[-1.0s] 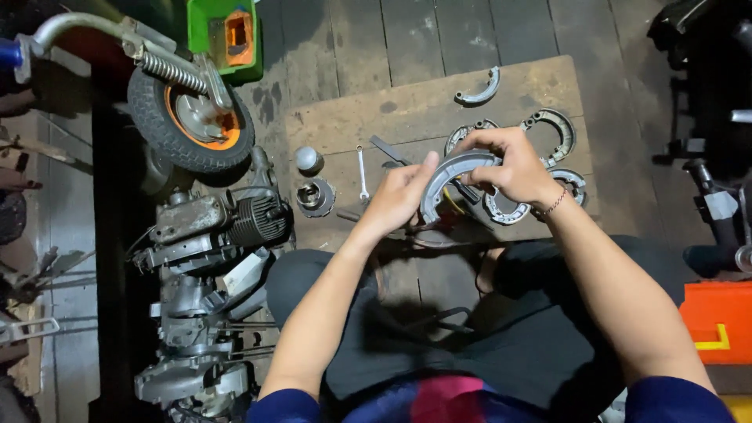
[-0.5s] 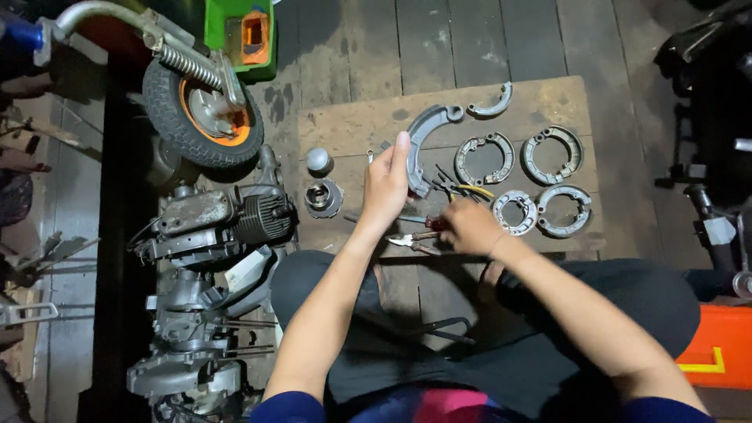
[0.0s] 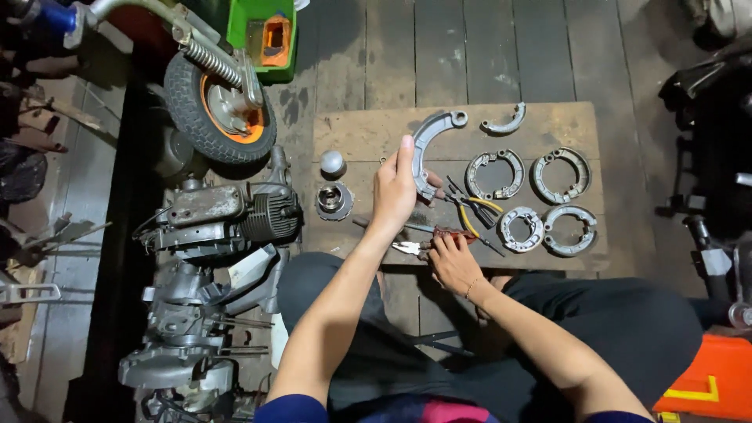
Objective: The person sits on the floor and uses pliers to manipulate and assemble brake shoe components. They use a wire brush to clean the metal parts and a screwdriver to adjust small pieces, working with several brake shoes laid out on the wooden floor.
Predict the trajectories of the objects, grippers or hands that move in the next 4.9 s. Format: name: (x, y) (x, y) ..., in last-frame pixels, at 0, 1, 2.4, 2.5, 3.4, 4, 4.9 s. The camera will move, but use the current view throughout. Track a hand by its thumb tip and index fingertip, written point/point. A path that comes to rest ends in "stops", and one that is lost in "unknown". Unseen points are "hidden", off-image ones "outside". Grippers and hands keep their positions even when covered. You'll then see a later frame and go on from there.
large grey curved brake shoe: (423, 136) (460, 162) (489, 207) (489, 207) (494, 207) (499, 222) (500, 217)
brown-handled pliers: (425, 250) (504, 245) (503, 249) (503, 249) (503, 255) (508, 264) (508, 265)
left hand: (407, 138)/(426, 164) (449, 154)/(449, 180) (484, 193)/(473, 220) (484, 194)/(473, 220) (486, 196)/(484, 213) (496, 207)/(481, 232) (484, 179)/(494, 206)
right hand: (437, 272)/(439, 255) (517, 277)/(515, 276) (523, 272)/(529, 269) (523, 274)/(528, 269) (522, 280)/(535, 257) (543, 300)/(533, 286) (527, 296)/(531, 293)

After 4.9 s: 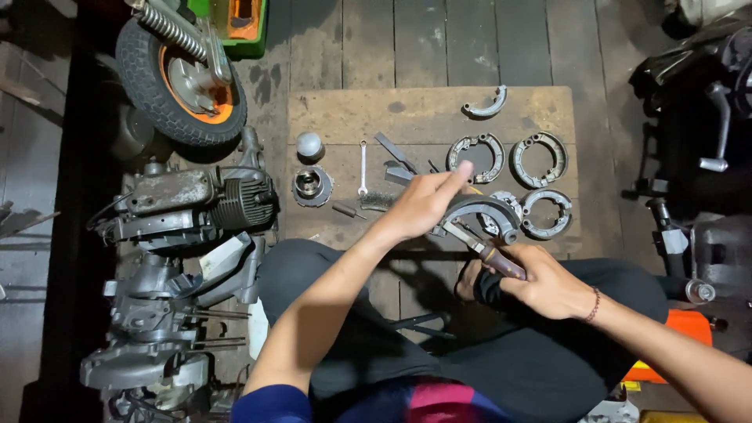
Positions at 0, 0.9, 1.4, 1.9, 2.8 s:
large grey curved brake shoe: (479, 204) (491, 141) (485, 143) (480, 143) (472, 146)
brown-handled pliers: (489, 254) (478, 188) (469, 191) (464, 192) (458, 195)
left hand: (466, 166)/(473, 194) (454, 165)/(445, 148) (446, 164)/(439, 149) (435, 157)/(435, 151) (436, 162)/(435, 150)
right hand: (504, 283)/(507, 280) (480, 212)/(483, 201) (468, 223)/(468, 217) (467, 223)/(462, 198) (462, 226)/(464, 188)

